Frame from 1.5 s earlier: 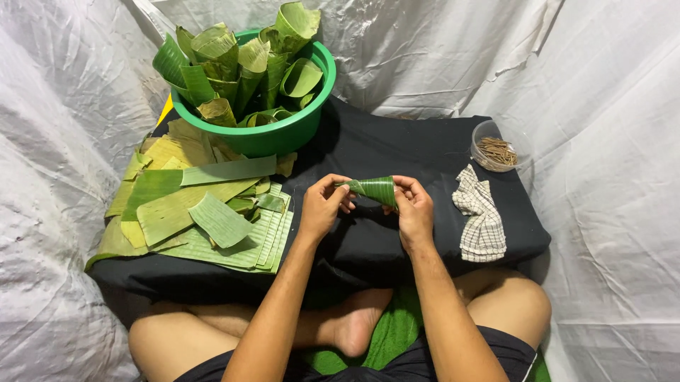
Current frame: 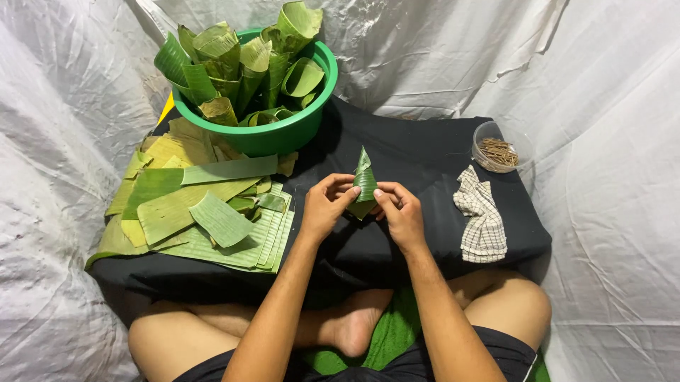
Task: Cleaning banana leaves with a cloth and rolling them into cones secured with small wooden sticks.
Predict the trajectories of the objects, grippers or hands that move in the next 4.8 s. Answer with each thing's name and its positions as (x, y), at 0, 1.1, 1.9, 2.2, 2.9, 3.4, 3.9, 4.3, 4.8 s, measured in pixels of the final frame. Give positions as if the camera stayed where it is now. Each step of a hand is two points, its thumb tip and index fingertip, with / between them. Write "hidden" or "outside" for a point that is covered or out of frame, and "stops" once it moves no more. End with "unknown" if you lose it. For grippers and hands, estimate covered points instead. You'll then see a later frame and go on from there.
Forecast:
left hand: (361, 189)/(357, 178) (358, 203)/(359, 184) (358, 202)/(358, 184) (363, 199)/(359, 183) (361, 191)/(357, 183) (360, 191)/(356, 179) (367, 203)/(365, 185) (366, 200)/(366, 185) (365, 195)/(364, 187)

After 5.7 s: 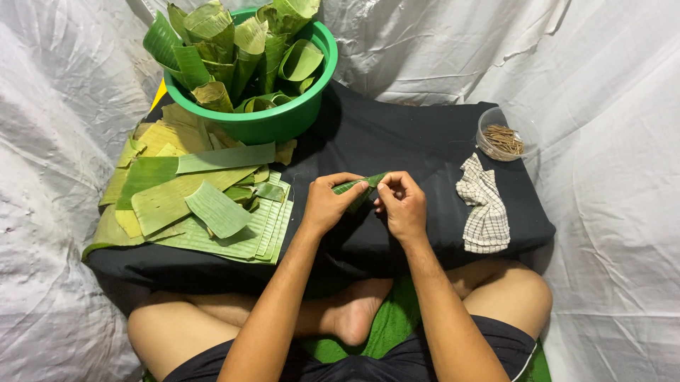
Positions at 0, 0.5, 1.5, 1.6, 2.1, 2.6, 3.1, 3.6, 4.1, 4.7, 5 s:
rolled banana leaf cone: (361, 188) (362, 187) (360, 159) (361, 158) (364, 164) (370, 169) (370, 184) (369, 174) (367, 167) (367, 162) (369, 160)
left hand: (366, 184)/(366, 178) (366, 185)/(365, 177) (354, 177)/(341, 156) (359, 182)/(349, 161) (361, 188)/(354, 168) (372, 193)/(366, 177) (369, 194)/(366, 178) (371, 193)/(367, 179) (370, 193)/(366, 177) (365, 188)/(359, 169) (369, 193)/(362, 171)
right hand: (380, 185)/(381, 183) (382, 184)/(385, 181) (366, 194)/(371, 187) (367, 194)/(372, 185) (369, 190)/(373, 184) stops

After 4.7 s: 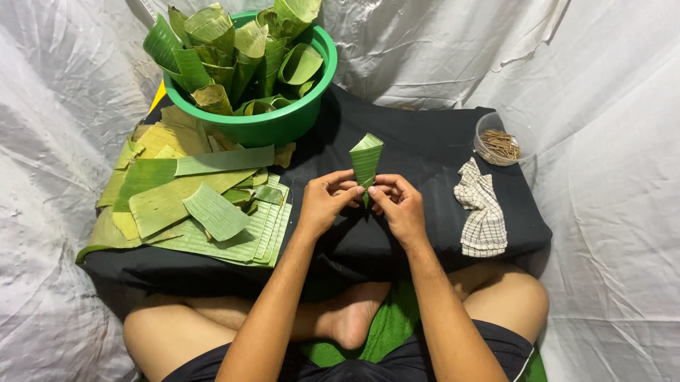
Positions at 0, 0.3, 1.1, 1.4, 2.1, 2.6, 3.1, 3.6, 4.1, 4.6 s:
rolled banana leaf cone: (365, 164) (368, 163) (382, 172) (380, 172) (376, 168) (380, 171) (381, 171) (386, 168) (388, 164) (375, 165)
left hand: (364, 191)/(358, 172) (368, 196)/(361, 173) (354, 178)/(354, 168) (345, 172)/(347, 165) (343, 170)/(346, 168) (347, 172)/(347, 167) (346, 172)/(346, 169) (353, 175)/(352, 180) (367, 193)/(366, 193) (367, 198)/(369, 197)
right hand: (371, 190)/(374, 179) (369, 190)/(375, 179) (403, 179)/(398, 173) (400, 182)/(399, 169) (403, 176)/(397, 169) (393, 178)/(391, 179) (386, 183)/(390, 176) (392, 181)/(395, 178) (390, 182)/(406, 163) (376, 191)/(378, 183)

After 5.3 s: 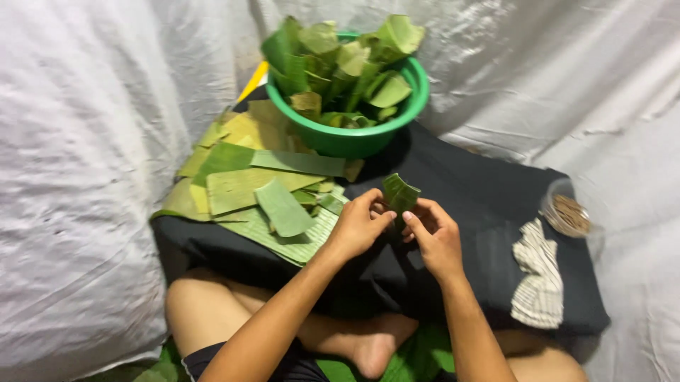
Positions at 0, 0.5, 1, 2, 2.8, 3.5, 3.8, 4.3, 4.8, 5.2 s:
rolled banana leaf cone: (399, 197) (321, 103) (303, 74) (307, 108) stops
narrow gray-green leaf strip: (299, 162) (299, 162) (299, 162) (299, 162) (299, 162) (299, 162) (299, 162) (299, 162) (299, 173) (291, 175)
short curved gray-green leaf piece: (283, 208) (283, 208) (283, 208) (283, 208) (283, 208) (269, 198) (265, 199) (263, 202) (269, 206) (269, 210)
long yellow-green leaf piece: (244, 189) (244, 189) (244, 189) (244, 189) (244, 189) (244, 189) (244, 189) (244, 189) (244, 207) (292, 162)
broad split green leaf piece: (223, 160) (223, 160) (223, 160) (223, 160) (223, 160) (223, 160) (223, 160) (223, 160) (230, 170) (218, 177)
left hand: (395, 216)/(390, 204) (320, 125)/(305, 81) (288, 48)/(287, 63) (283, 103)/(287, 92) (262, 222)/(265, 209) (318, 213)/(331, 191) (318, 206)/(328, 196) (332, 226)/(325, 195) (320, 209)/(330, 197) (280, 174)/(286, 153)
right hand: (406, 215)/(408, 202) (335, 127)/(336, 80) (313, 78)/(304, 48) (326, 105)/(316, 88) (321, 216)/(312, 208) (350, 199)/(345, 204) (343, 199)/(340, 202) (352, 207)/(349, 207) (359, 203)/(355, 206) (359, 206)/(354, 210)

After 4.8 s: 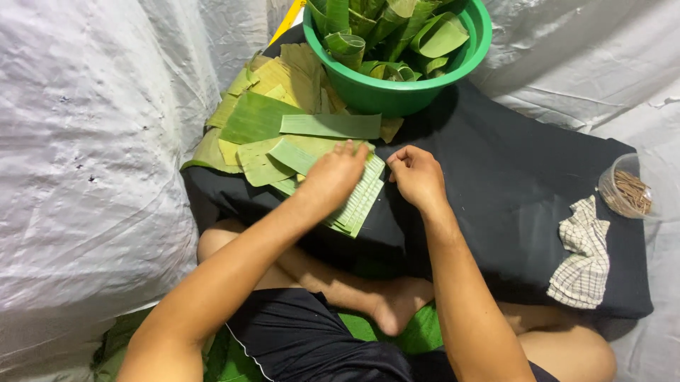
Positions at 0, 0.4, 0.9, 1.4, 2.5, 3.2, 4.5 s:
narrow gray-green leaf strip: (330, 125) (323, 127) (312, 129) (319, 142) hidden (297, 139) hidden
short curved gray-green leaf piece: (297, 159) (298, 163) (299, 169) (309, 217) stops
long yellow-green leaf piece: (271, 159) (341, 113) (328, 150) (351, 154) (289, 120) (286, 155) hidden
broad split green leaf piece: (258, 118) (246, 125) (259, 126) (259, 126) (259, 126) (265, 114) (282, 153)
left hand: (351, 166)/(362, 153) (313, 125)/(320, 101) (369, 180)/(363, 151) (352, 192)/(327, 144) (286, 142)/(295, 147) (304, 164)/(298, 121) (261, 128)/(273, 118)
right hand: (394, 162)/(389, 165) (394, 165)/(388, 169) (394, 163)/(390, 167) (383, 159)/(382, 165) (357, 141)/(355, 142) (360, 146)/(353, 141) (338, 187)/(329, 185)

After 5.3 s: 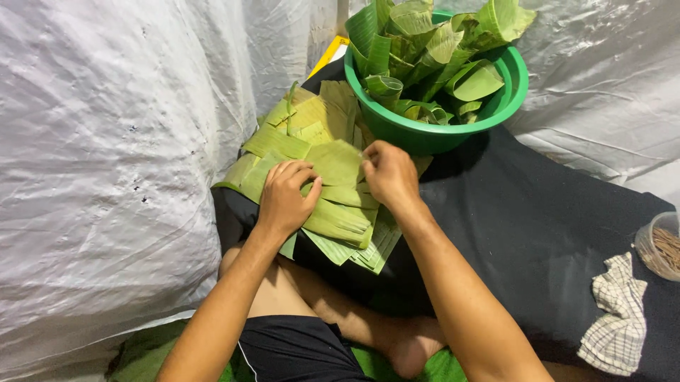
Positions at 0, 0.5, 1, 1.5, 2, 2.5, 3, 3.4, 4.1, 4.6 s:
broad split green leaf piece: (329, 210) (329, 225) (329, 225) (329, 225) (329, 225) (329, 225) (329, 225) (329, 225) (329, 225) hidden
small olive-green leaf sheet: (336, 162) (350, 134) (288, 167) (300, 170) (310, 180) hidden hidden hidden hidden hidden
lime-green square leaf sheet: (312, 133) (318, 143) (325, 153) (319, 143) (346, 128) (311, 188) (298, 192) (286, 195) (311, 198) (311, 198)
large yellowish leaf sheet: (309, 115) (309, 115) (309, 115) (309, 115) (309, 115) (309, 115) (309, 115) (308, 139) (362, 126) (346, 204)
left hand: (321, 180)/(317, 180) (317, 171)/(317, 166) (271, 173)/(257, 149) (289, 183)/(291, 168) (314, 137)/(312, 124) (285, 166)/(279, 155) (297, 173)/(296, 154) (327, 175)/(326, 150) (335, 123)/(327, 133) (312, 190)/(303, 179)
right hand: (363, 165)/(364, 157) (395, 156)/(396, 148) (350, 176)/(350, 169) (337, 168)/(341, 164) (368, 127)/(365, 122) (369, 179)/(367, 176) (370, 163)/(373, 156) (357, 155)/(358, 152) (427, 113)/(431, 102) (383, 209)/(380, 195)

